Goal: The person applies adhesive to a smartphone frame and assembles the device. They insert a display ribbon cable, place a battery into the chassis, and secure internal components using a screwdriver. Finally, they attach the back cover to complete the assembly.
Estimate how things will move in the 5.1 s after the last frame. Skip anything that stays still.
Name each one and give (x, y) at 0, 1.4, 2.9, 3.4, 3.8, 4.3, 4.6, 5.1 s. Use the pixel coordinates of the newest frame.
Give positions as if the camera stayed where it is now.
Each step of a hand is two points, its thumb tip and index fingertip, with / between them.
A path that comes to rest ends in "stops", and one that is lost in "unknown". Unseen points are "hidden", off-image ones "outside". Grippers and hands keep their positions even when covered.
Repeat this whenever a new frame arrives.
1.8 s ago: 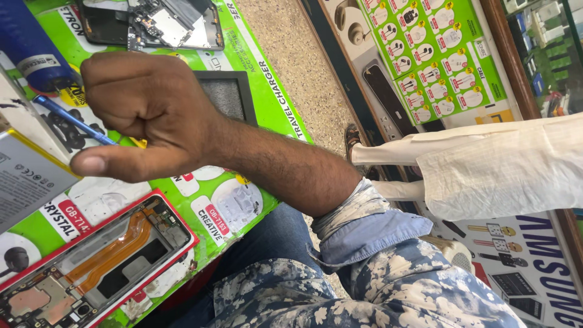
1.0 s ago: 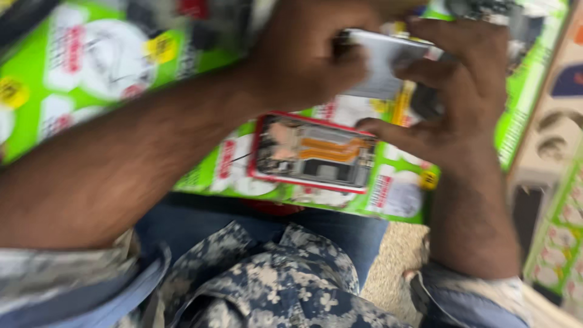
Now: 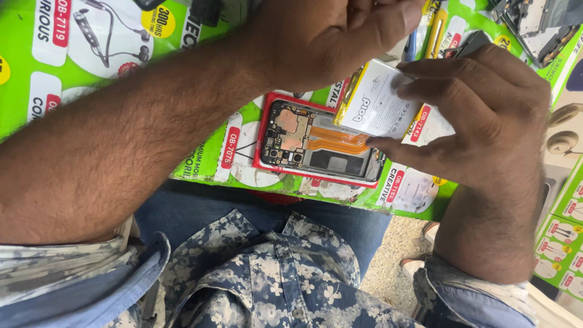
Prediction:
white phone battery with yellow edges: (379, 100) (340, 153) (337, 154) (345, 151) (345, 151) (343, 152) (346, 155) (372, 150)
open black smartphone chassis: (322, 141) (322, 141) (322, 141) (322, 141) (322, 141) (327, 148) (330, 150) (353, 147)
left hand: (396, 15)/(378, 39) (325, 122)/(326, 109) (330, 100)/(330, 86) (329, 92)/(325, 86) (351, 102)/(330, 97) (349, 96)/(334, 93) (344, 93)/(332, 96) (377, 101)/(350, 95)
right hand: (372, 133)/(414, 92) (361, 158)/(353, 135) (344, 131)/(331, 122) (419, 141)/(430, 124) (371, 174)/(407, 148) (348, 192)/(346, 125) (346, 189)/(352, 120) (377, 179)/(367, 134)

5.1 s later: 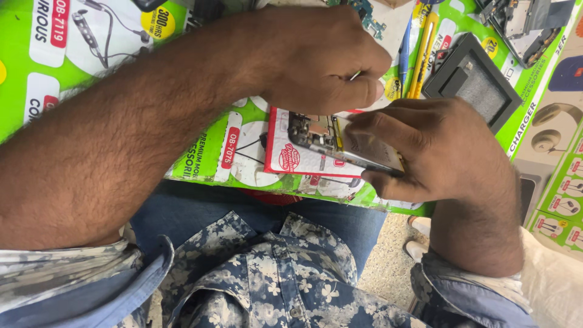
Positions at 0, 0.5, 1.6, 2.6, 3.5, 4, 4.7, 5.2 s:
open black smartphone chassis: (346, 141) (364, 139) (373, 141) (377, 131) stops
blue precision screwdriver: (404, 53) (404, 53) (434, 29) (475, 118) (473, 120) (472, 122) stops
left hand: (369, 95)/(342, 89) (309, 134)/(325, 111) (311, 134)/(314, 111) (321, 127)/(321, 106) stops
right hand: (370, 172)/(360, 128) (382, 159)/(387, 138) (445, 61)/(454, 64) (438, 124)/(455, 102) (434, 127)/(454, 97) (434, 129)/(451, 106) (432, 130)/(452, 103) (430, 131)/(457, 103)

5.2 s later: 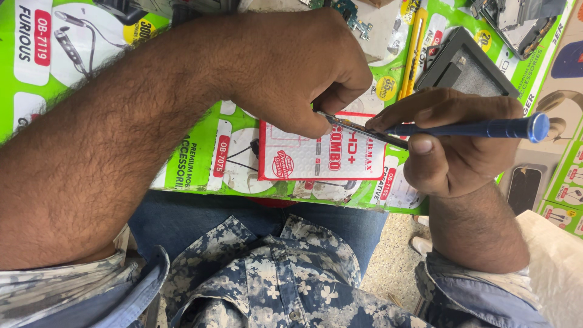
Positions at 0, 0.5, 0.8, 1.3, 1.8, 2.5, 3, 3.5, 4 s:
blue precision screwdriver: (465, 128) (463, 130) (463, 129) (462, 130) (461, 131) (460, 131) (459, 131) (458, 130) (456, 54)
right hand: (425, 132)/(453, 103) (422, 134)/(433, 112) (422, 132)/(430, 113) (422, 133)/(434, 105) (421, 133)/(439, 104) (420, 133)/(428, 109) (419, 134)/(430, 109) (416, 133)/(447, 95) (430, 71)/(443, 64)

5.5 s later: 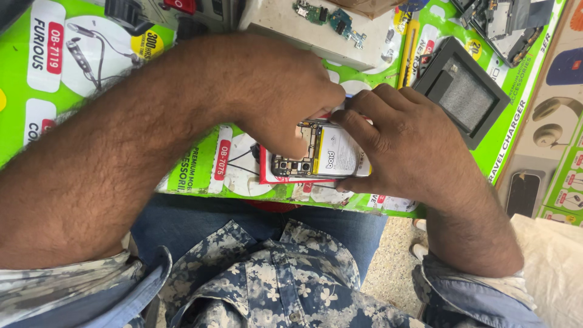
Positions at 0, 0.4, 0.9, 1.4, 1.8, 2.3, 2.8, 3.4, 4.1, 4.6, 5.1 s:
left hand: (289, 150)/(307, 115) (308, 119)/(319, 103) (351, 152)/(364, 112) (352, 168)/(358, 124) (334, 168)/(332, 141) (320, 159)/(323, 136) (325, 133)/(335, 121) (345, 78)/(356, 62) (350, 77)/(347, 59) (348, 109)/(359, 90) (377, 108)/(381, 99)
right hand: (341, 185)/(340, 114) (341, 195)/(341, 120) (334, 291)/(340, 237) outside/(322, 263) outside/(209, 297) outside/(326, 265) outside/(377, 223) (536, 202)/(497, 156) (357, 101)/(393, 109) (355, 103)/(392, 104) (362, 90)/(398, 100)

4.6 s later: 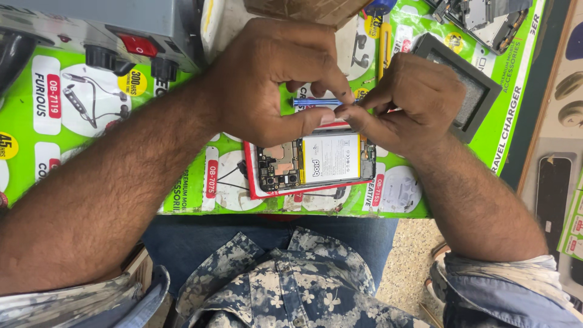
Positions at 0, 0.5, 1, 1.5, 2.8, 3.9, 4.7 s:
left hand: (329, 119)/(335, 101) (353, 115)/(354, 108) (356, 87)/(355, 96) (350, 86)/(343, 79) (324, 112)/(327, 100) (332, 64)/(307, 68) (318, 49)/(311, 60)
right hand: (339, 111)/(376, 107) (344, 98)/(381, 102) (350, 89)/(377, 108) (356, 108)/(393, 66) (332, 118)/(455, 58) (567, 117)/outside (451, 239)/(435, 81)

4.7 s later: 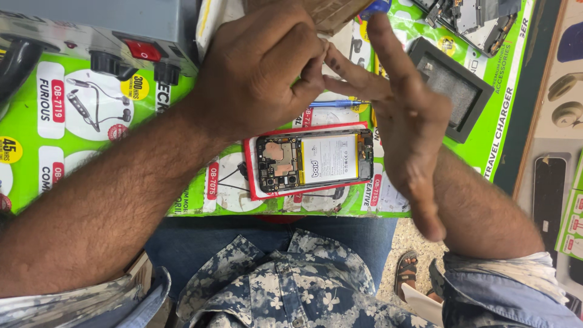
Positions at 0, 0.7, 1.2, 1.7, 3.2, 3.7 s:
left hand: (308, 53)/(302, 63) (309, 55)/(300, 62) (303, 61)/(297, 62) (306, 48)/(300, 60) (264, 192)/(314, 41) (294, 196)/(318, 49)
right hand: (441, 232)/(416, 79) (406, 244)/(389, 110) (408, 240)/(395, 104) (548, 174)/(467, 4) (345, 254)/(294, 155) (411, 275)/(293, 152)

